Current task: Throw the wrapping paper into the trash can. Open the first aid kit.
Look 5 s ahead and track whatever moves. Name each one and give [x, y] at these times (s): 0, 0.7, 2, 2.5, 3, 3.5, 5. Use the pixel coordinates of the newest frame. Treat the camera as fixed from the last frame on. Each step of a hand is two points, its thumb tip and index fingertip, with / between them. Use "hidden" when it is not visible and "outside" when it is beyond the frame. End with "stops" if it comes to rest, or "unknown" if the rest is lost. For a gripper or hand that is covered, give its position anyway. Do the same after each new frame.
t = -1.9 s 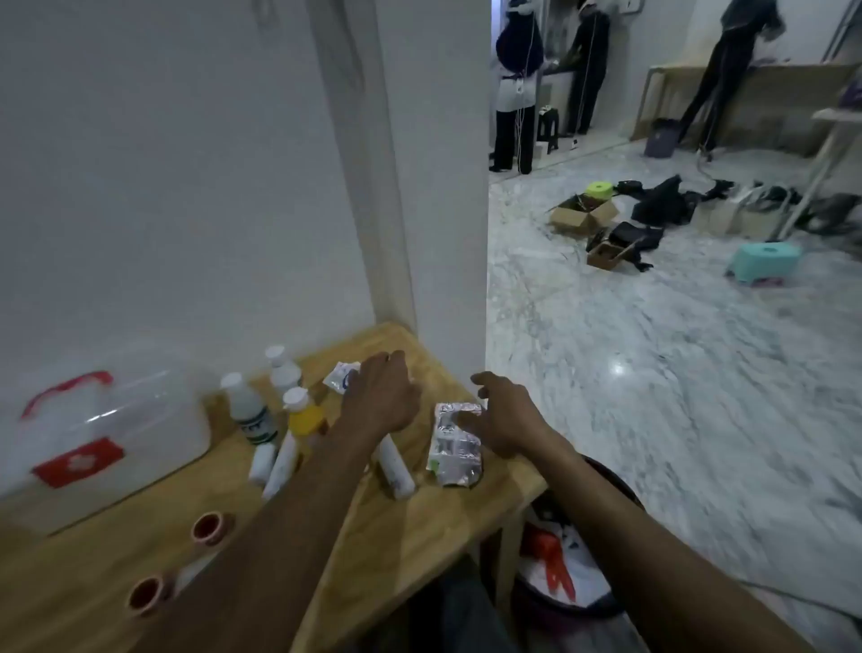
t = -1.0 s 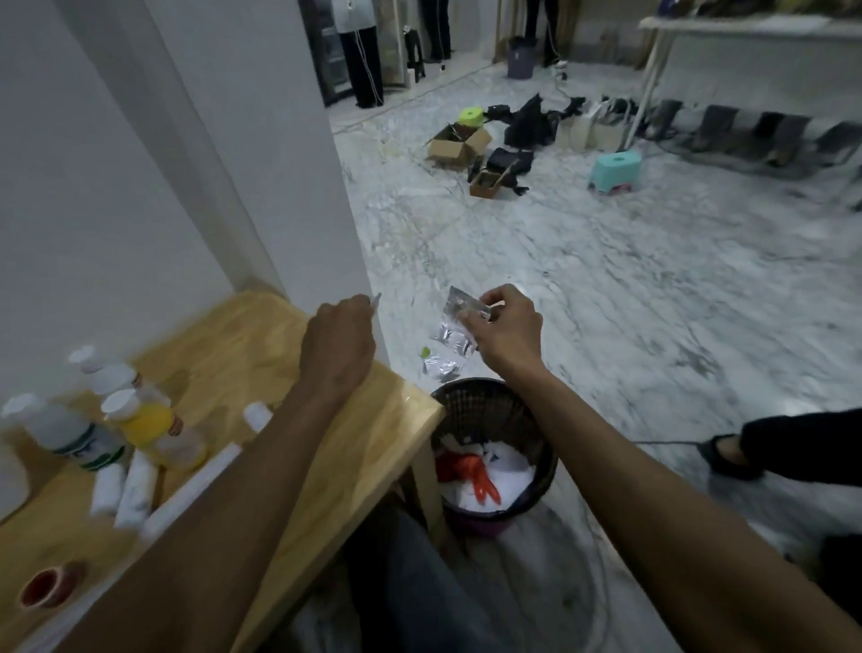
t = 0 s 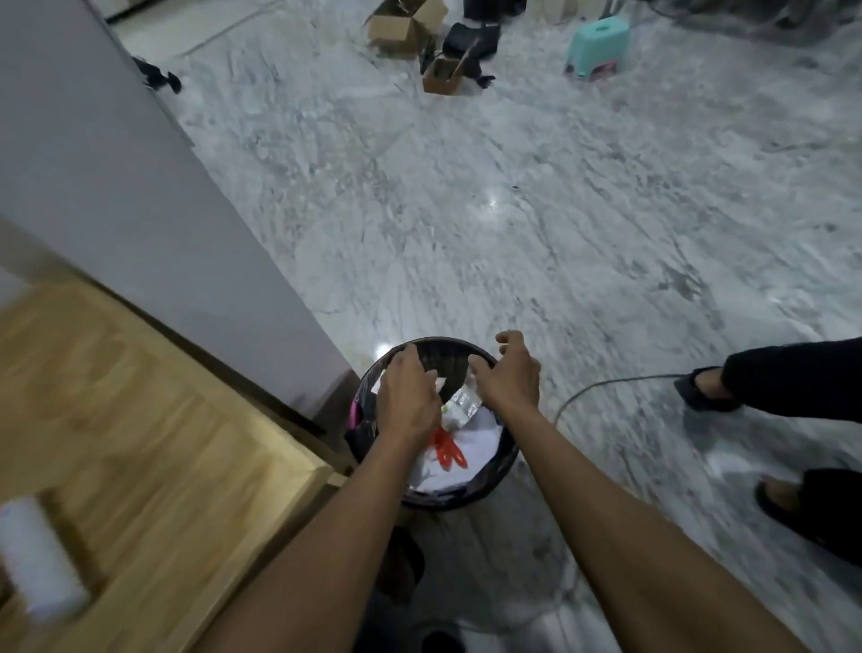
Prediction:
left hand: [430, 369]/[423, 357] [425, 313]/[393, 276] unknown
right hand: [474, 355]/[497, 339] [471, 287]/[490, 262] unknown

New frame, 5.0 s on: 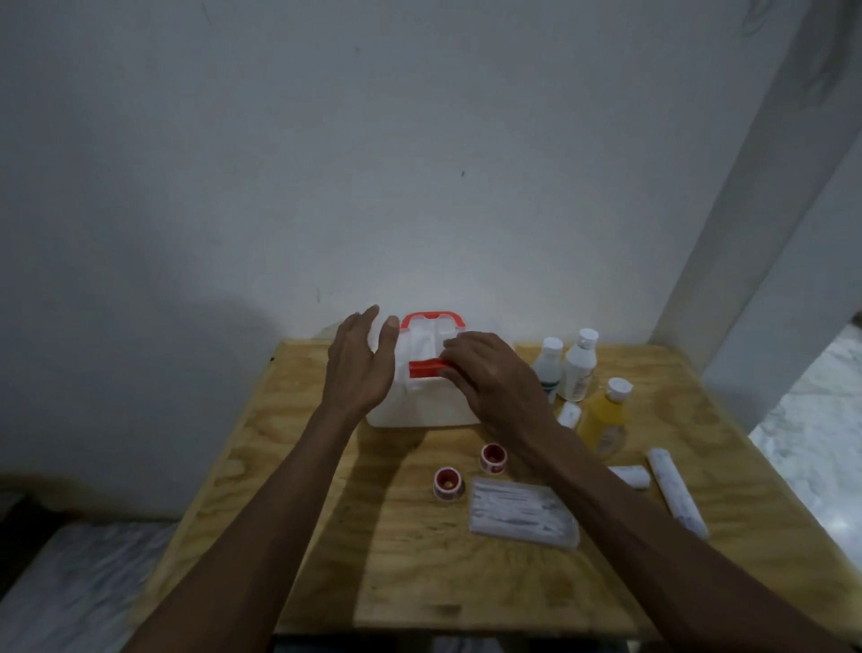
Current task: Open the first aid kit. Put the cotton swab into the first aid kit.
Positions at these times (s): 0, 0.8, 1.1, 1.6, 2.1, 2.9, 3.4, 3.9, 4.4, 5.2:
first aid kit with clear lid and red latch: [426, 377] [440, 385] [443, 377] [446, 376] [443, 378] stops
clear box of cotton swabs: [523, 512] [523, 512] [523, 512] [523, 512] [523, 512] [516, 512] [508, 498] [479, 368] [464, 378] hidden
left hand: [393, 318]/[375, 304] [386, 326]/[351, 309] [400, 328]/[377, 317] [402, 340]/[373, 321] [401, 342]/[372, 323] [405, 350]/[392, 332] [407, 341]/[391, 331] [422, 341]/[413, 321] [419, 343]/[415, 322] [415, 342]/[415, 324]
right hand: [439, 370]/[444, 358] [445, 266]/[451, 254] [441, 223]/[446, 214] [439, 209]/[442, 198] [449, 221]/[446, 198] [494, 535]/[478, 470] [472, 505]/[459, 436] [443, 330]/[465, 307] [446, 372]/[457, 351] [445, 333]/[444, 336]

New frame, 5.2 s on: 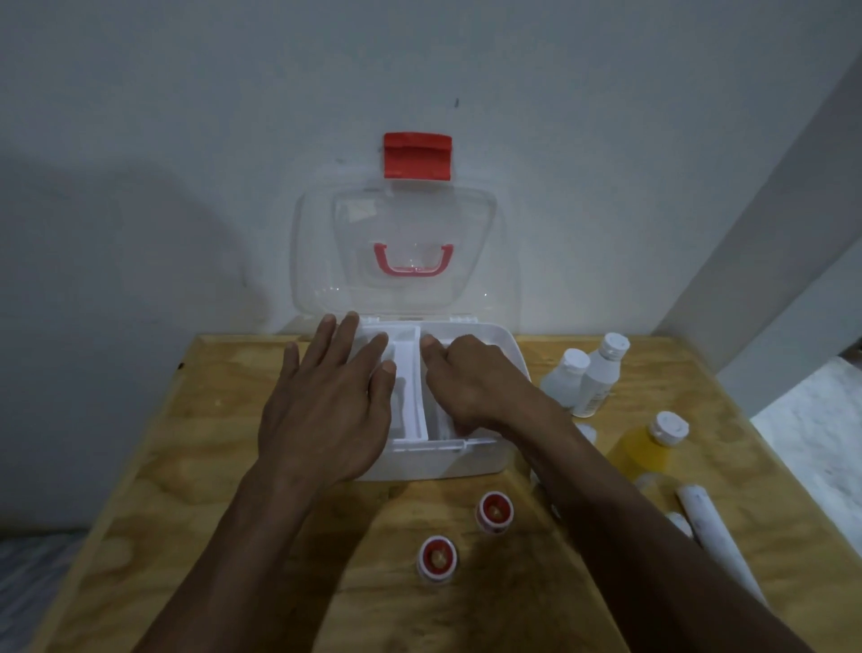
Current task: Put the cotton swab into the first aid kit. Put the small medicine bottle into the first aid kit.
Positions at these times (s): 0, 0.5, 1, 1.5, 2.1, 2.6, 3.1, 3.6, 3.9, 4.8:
small red and white spool: [436, 559] [436, 559] [436, 559] [436, 559] [440, 561] [416, 563] [333, 348] [338, 356] [337, 358] [333, 366]
small red and white spool: [494, 512] [494, 512] [494, 512] [494, 512] [493, 515] [483, 544] [378, 333] [359, 342] [358, 348] [366, 348]
left hand: [389, 364]/[384, 327] [386, 364]/[384, 324] [385, 365]/[381, 329] [434, 465]/[412, 434] [462, 590]/[456, 571] [421, 598]/[418, 571] [344, 356]/[334, 339] [340, 355]/[332, 338] [341, 358]/[335, 346] [535, 510]/[519, 472]
right hand: [428, 342]/[424, 341] [406, 334]/[400, 362] [436, 319]/[443, 384] [507, 490]/[504, 465] [496, 525]/[498, 544] [489, 572]/[490, 572] [375, 341]/[376, 329] [354, 346]/[352, 331] [354, 348]/[352, 333] [674, 483]/[653, 463]

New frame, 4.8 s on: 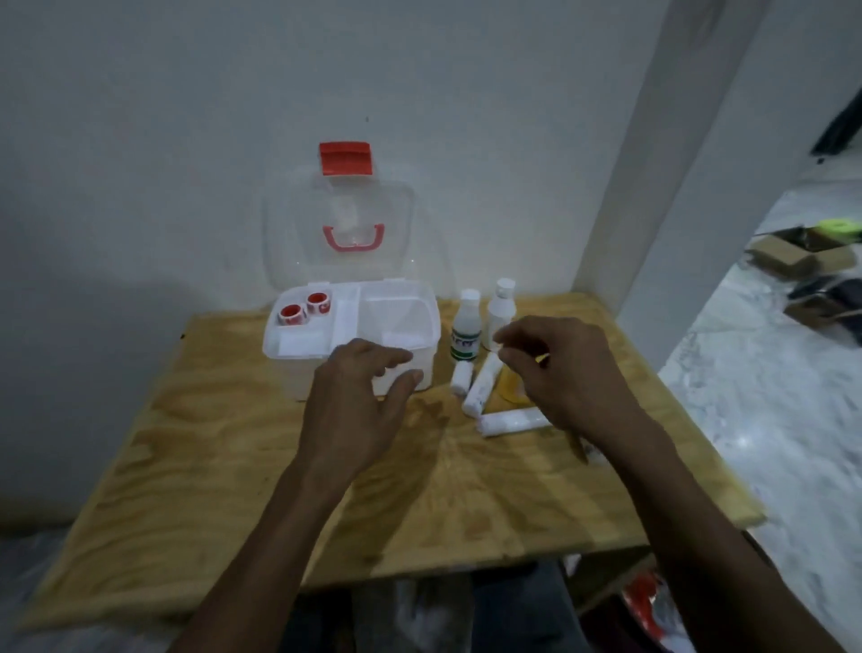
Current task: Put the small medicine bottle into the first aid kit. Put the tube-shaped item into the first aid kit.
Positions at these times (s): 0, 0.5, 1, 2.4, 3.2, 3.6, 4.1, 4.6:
short white gauze roll: [462, 377] [466, 381] [470, 386] [306, 339] stops
long white gauze roll: [516, 421] [516, 421] [518, 429] [336, 329] [340, 325] stops
long white gauze roll: [482, 384] [482, 384] [482, 384] [482, 384] [482, 384] [482, 384] [491, 375] [470, 403]
long white gauze roll: [587, 416] [587, 416] [587, 416] [587, 416] [587, 416] [581, 411] [573, 405] [552, 442]
left hand: [415, 375]/[407, 354] [475, 391]/[479, 400] [467, 387]/[467, 395] [300, 341]/[300, 322] [362, 323]/[360, 307] [492, 382]/[486, 361] [495, 382]/[480, 362] [468, 423]/[465, 397]
right hand: [508, 352]/[496, 341] [538, 419]/[529, 398] [528, 426]/[520, 417] [333, 316]/[343, 295] [411, 324]/[408, 315] [571, 390]/[569, 378] [574, 395]/[583, 395] [547, 424]/[558, 402]

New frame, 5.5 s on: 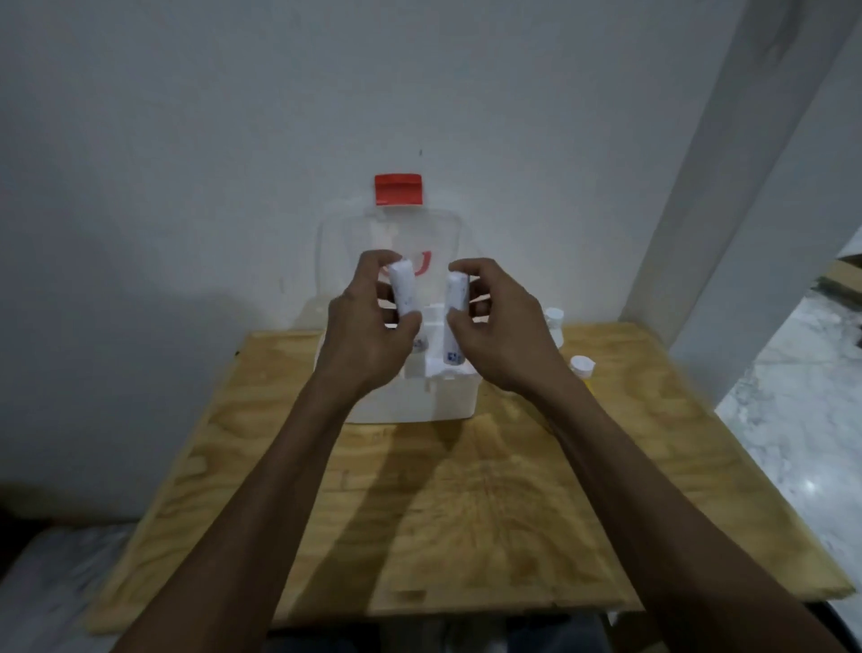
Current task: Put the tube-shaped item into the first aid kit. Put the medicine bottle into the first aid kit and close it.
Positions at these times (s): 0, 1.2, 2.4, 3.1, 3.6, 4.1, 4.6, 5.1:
long white gauze roll: [408, 303] hidden [414, 367] stops
long white gauze roll: [455, 318] [438, 368] stops
white bottle with green label: [514, 351] [514, 351] hidden [547, 363] [436, 282] [426, 337] [428, 349] [427, 350]
yellow bottle with white cap: [580, 373] [580, 373] [573, 398] [593, 386] [501, 299] [459, 344] [455, 352] [456, 350]
left hand: [422, 312]/[403, 260] [407, 347]/[421, 335] [536, 344]/[529, 310] [551, 333]/[551, 310] [434, 250]/[431, 225] [428, 312]/[427, 290] [429, 337]/[431, 313] [427, 337]/[426, 308]
right hand: [452, 306]/[454, 267] [457, 363]/[431, 335] [566, 374]/[574, 343] [593, 360]/[596, 342] [506, 270]/[509, 247] [454, 325]/[455, 307] [451, 341]/[451, 323] [457, 335]/[453, 307]

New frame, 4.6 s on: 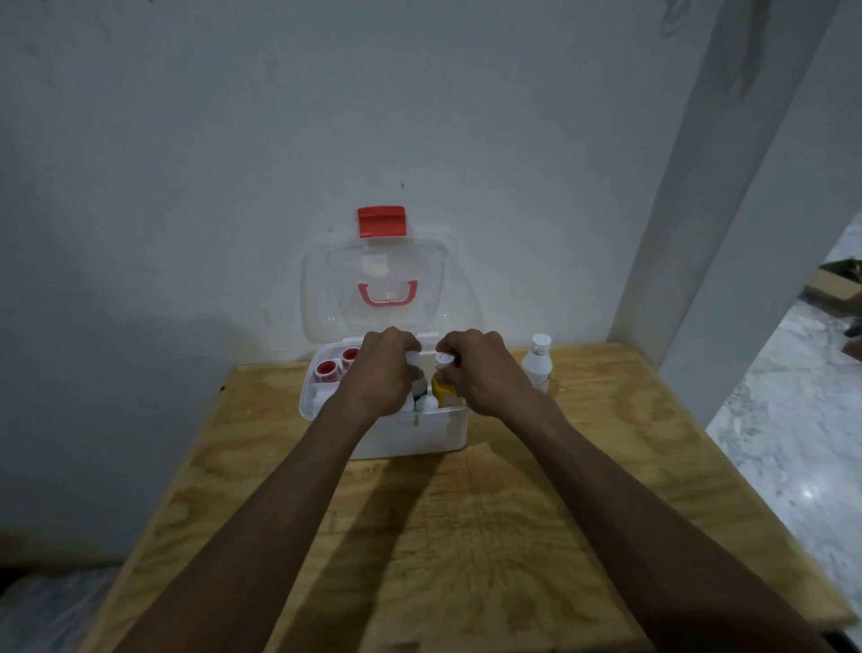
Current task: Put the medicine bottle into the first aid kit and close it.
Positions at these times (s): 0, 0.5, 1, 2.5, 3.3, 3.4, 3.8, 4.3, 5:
white bottle with pale label: [537, 364] [537, 364] hidden [428, 341] [427, 354] stops
left hand: [417, 368]/[418, 343] [415, 368]/[413, 338] [412, 344]/[398, 325] [376, 376]/[365, 354] stops
right hand: [438, 372]/[438, 354] [445, 366]/[440, 337] [467, 336]/[474, 308] [422, 316]/[417, 293] [415, 337]/[419, 328] [415, 336]/[419, 327] [409, 279]/[413, 265] [400, 230]/[408, 215] [394, 235]/[397, 219]

